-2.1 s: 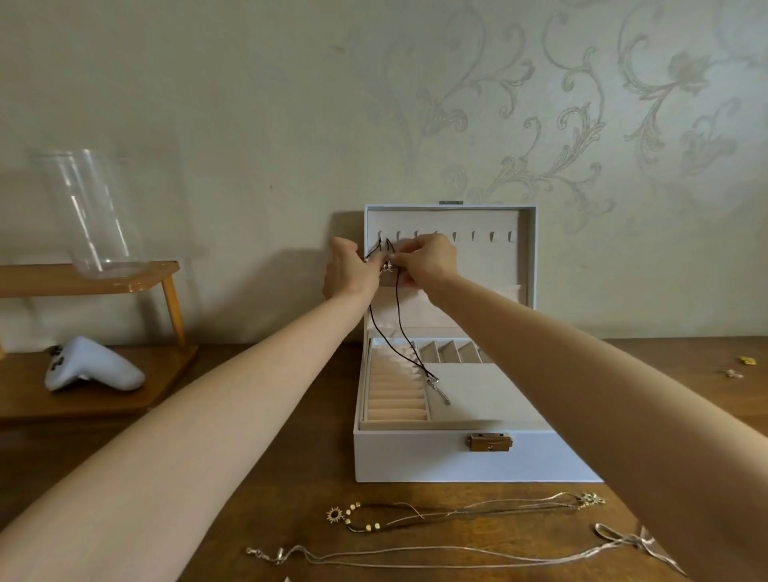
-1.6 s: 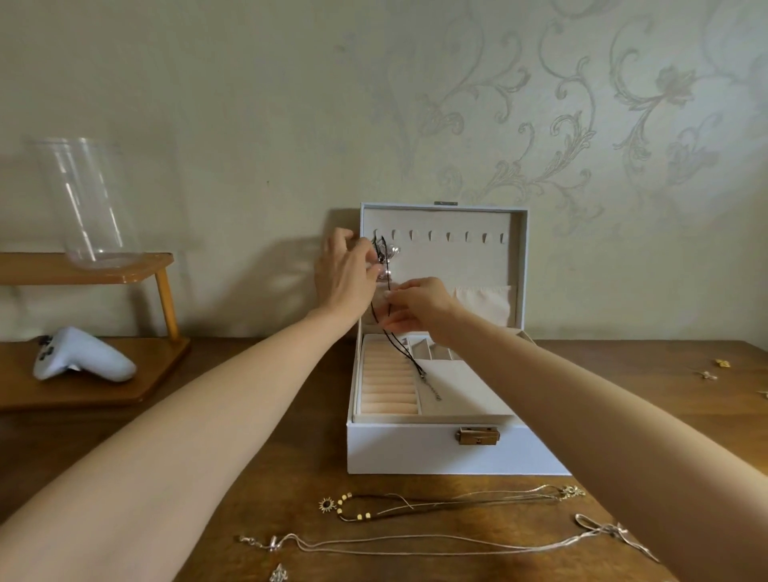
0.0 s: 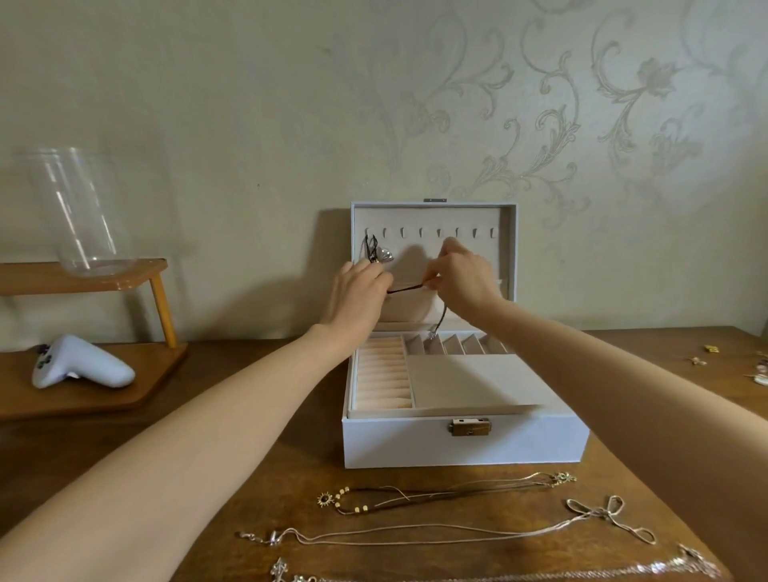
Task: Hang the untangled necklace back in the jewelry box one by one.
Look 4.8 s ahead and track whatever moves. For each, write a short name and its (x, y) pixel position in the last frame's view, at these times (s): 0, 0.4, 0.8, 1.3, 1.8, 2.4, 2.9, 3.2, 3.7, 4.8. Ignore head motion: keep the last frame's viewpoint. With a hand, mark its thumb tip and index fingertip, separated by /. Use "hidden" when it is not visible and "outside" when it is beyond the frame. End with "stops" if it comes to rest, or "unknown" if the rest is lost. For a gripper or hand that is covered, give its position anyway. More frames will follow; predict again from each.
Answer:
black cord necklace with silver charms: (395, 288) (398, 280) (391, 280) (390, 266) (389, 262) (388, 268) (390, 275) stops
left hand: (373, 319)/(377, 309) (375, 295)/(385, 291) (377, 276)/(387, 274) (383, 279)/(387, 280) (382, 279)/(389, 281) (396, 302)/(395, 295) (402, 327)/(404, 292) (410, 371)/(406, 334) outside outside
right hand: (431, 278)/(426, 279) (455, 248)/(440, 244) (427, 289)/(431, 298) (442, 299)/(429, 290) (440, 303)/(435, 302) (446, 305)/(430, 300) (435, 314)/(420, 293) (430, 373)/(421, 354) outside (497, 536)/(502, 553)

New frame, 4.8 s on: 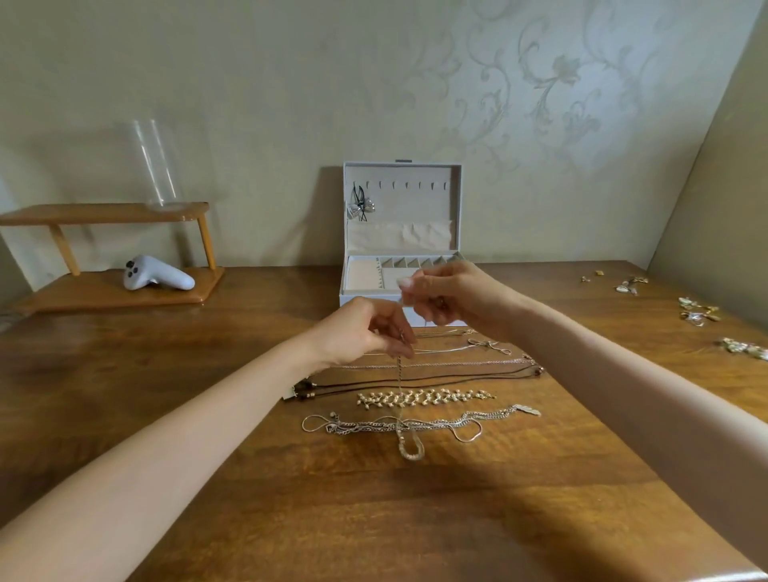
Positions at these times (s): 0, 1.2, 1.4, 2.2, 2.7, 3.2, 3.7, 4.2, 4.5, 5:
silver beaded chain necklace: (400, 386) (384, 246) (379, 239) (379, 227) (382, 220) (380, 222) (373, 215) (374, 197) (375, 202) (376, 204)
left hand: (409, 355)/(413, 343) (382, 215)/(386, 217) (383, 213)/(387, 226) (384, 202)/(387, 202) (385, 199)/(388, 196) (380, 208)/(384, 203) (375, 206)/(372, 201) (355, 174)/(357, 174) (356, 179)/(357, 175) (356, 185)/(355, 180)
right hand: (398, 284)/(405, 303) (377, 200)/(379, 207) (375, 199)/(377, 204) (386, 196)/(387, 202) (389, 235)/(389, 237) (394, 219)/(396, 201) (377, 210)/(385, 206) (382, 181)/(379, 178) (388, 188)/(383, 187) (379, 197)/(380, 194)

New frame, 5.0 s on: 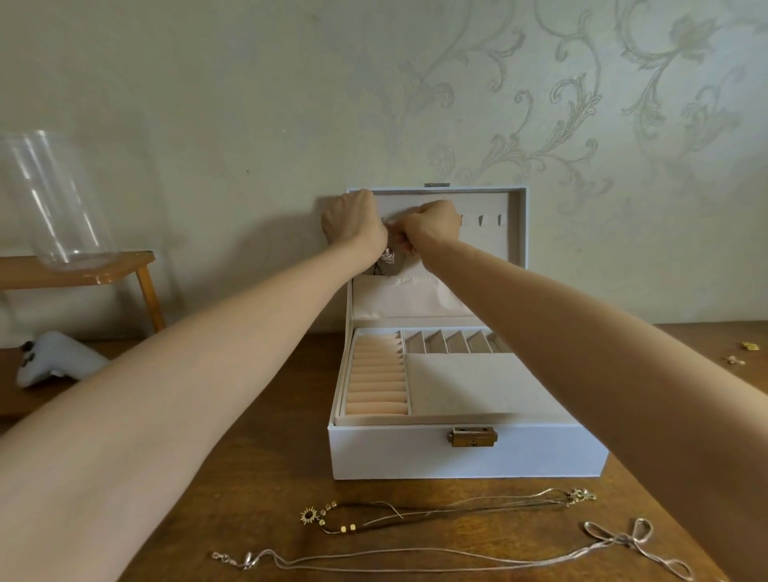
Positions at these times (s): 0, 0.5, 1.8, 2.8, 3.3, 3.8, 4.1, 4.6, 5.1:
brown cord necklace with gold sun pendant: (444, 508) (444, 508) (444, 508) (444, 508) (444, 508) (463, 478) (446, 437) (447, 437) (423, 426)
left hand: (365, 221)/(364, 214) (384, 226)/(384, 226) (368, 253)/(374, 239) (390, 421)/(391, 399) (402, 483)/(403, 470) (456, 491)/(453, 482) (442, 416)/(436, 440) (458, 447)/(452, 427) (436, 359)/(432, 367)
right hand: (401, 237)/(402, 234) (393, 258)/(392, 253) (421, 258)/(415, 253) (435, 428)/(420, 427) (464, 490)/(460, 474) (472, 468)/(471, 467) (488, 465)/(480, 440) (504, 396)/(487, 402) (482, 395)/(454, 366)

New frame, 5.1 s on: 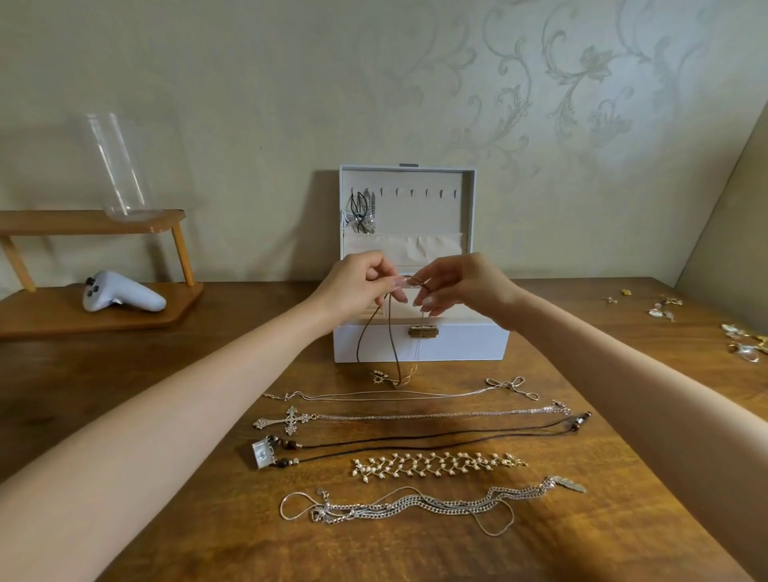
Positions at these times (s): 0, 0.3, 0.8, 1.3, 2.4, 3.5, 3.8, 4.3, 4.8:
brown cord necklace with gold sun pendant: (392, 324) (386, 326) (399, 304) (403, 277) (394, 287) (420, 275) (412, 232) (406, 220) (401, 221)
left hand: (401, 281)/(399, 284) (396, 281)/(391, 287) (375, 261)/(378, 266) (401, 207)/(412, 209) (420, 218)/(421, 232) (426, 210)/(422, 220) (418, 192)/(420, 197) (410, 175)/(409, 183) (406, 168)/(402, 181)
right hand: (429, 304)/(412, 287) (415, 287)/(415, 292) (418, 243)/(427, 261) (418, 195)/(418, 206) (417, 204)/(428, 213) (426, 200)/(423, 207) (434, 228)/(436, 229) (426, 258)/(424, 257) (416, 253)/(414, 259)

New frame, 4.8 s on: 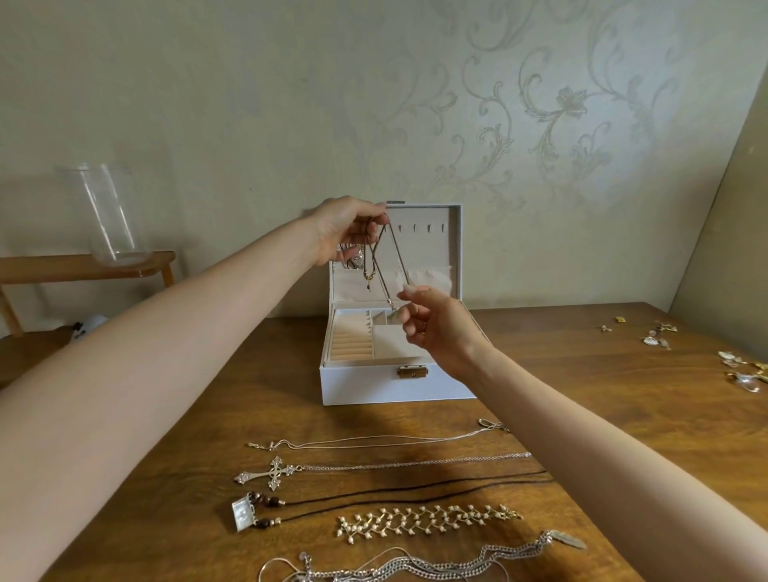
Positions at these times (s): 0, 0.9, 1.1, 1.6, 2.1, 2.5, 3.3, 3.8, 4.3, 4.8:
brown cord necklace with gold sun pendant: (386, 262) (388, 257) (391, 260) (394, 263) (385, 276) (390, 317) (395, 286) (386, 280) (393, 283) (395, 308)
left hand: (389, 210)/(385, 223) (387, 220)/(385, 229) (387, 223)/(387, 229) (383, 228)/(383, 236) (388, 244)/(396, 239) (396, 287)/(398, 276) (382, 257)/(371, 259) (372, 257)/(370, 253) (369, 287)/(365, 281) (372, 284)/(380, 295)
right hand: (402, 293)/(400, 299) (405, 281)/(391, 289) (406, 271)/(387, 280) (386, 284)/(406, 287) (390, 293)/(388, 287) (395, 289)/(392, 283) (416, 285)/(410, 281) (407, 296)/(393, 294) (446, 273)/(444, 258) (435, 311)/(418, 291)

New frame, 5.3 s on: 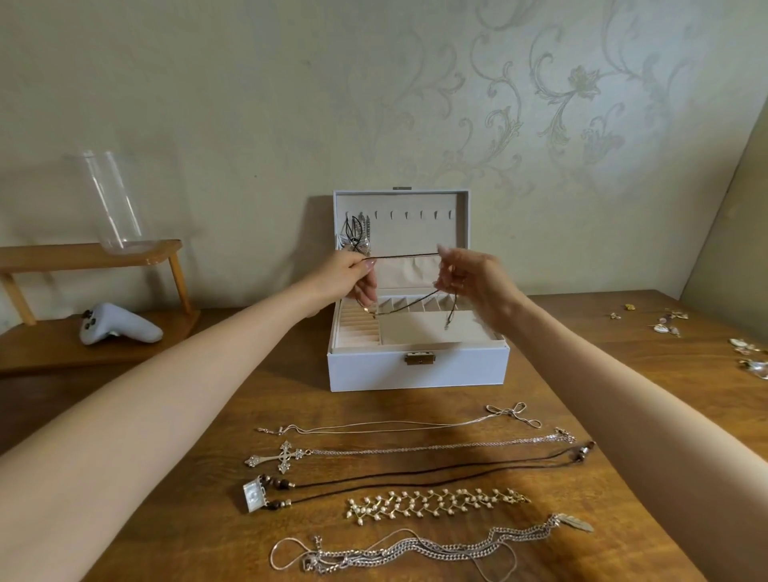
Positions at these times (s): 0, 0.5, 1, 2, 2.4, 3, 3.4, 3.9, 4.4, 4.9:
brown cord necklace with gold sun pendant: (406, 282) (411, 277) (409, 277) (411, 301) (409, 282) (404, 241) (411, 230) (408, 234) (412, 243) (397, 269)
left hand: (370, 262)/(373, 284) (385, 280)/(386, 304) (369, 284)/(374, 305) (424, 269)/(422, 276) (432, 243)/(443, 259) (413, 187)/(420, 180) (412, 176)/(419, 168) (404, 182)/(410, 174) (408, 192)/(417, 187) (397, 227)/(407, 222)
right hand: (436, 252)/(441, 270) (471, 238)/(465, 246) (467, 248)/(454, 243) (424, 242)/(423, 252) (429, 212)/(418, 197) (441, 217)/(440, 203) (431, 270)/(433, 260) (425, 306)/(419, 294) (428, 308)/(425, 302) (389, 237)/(408, 229)

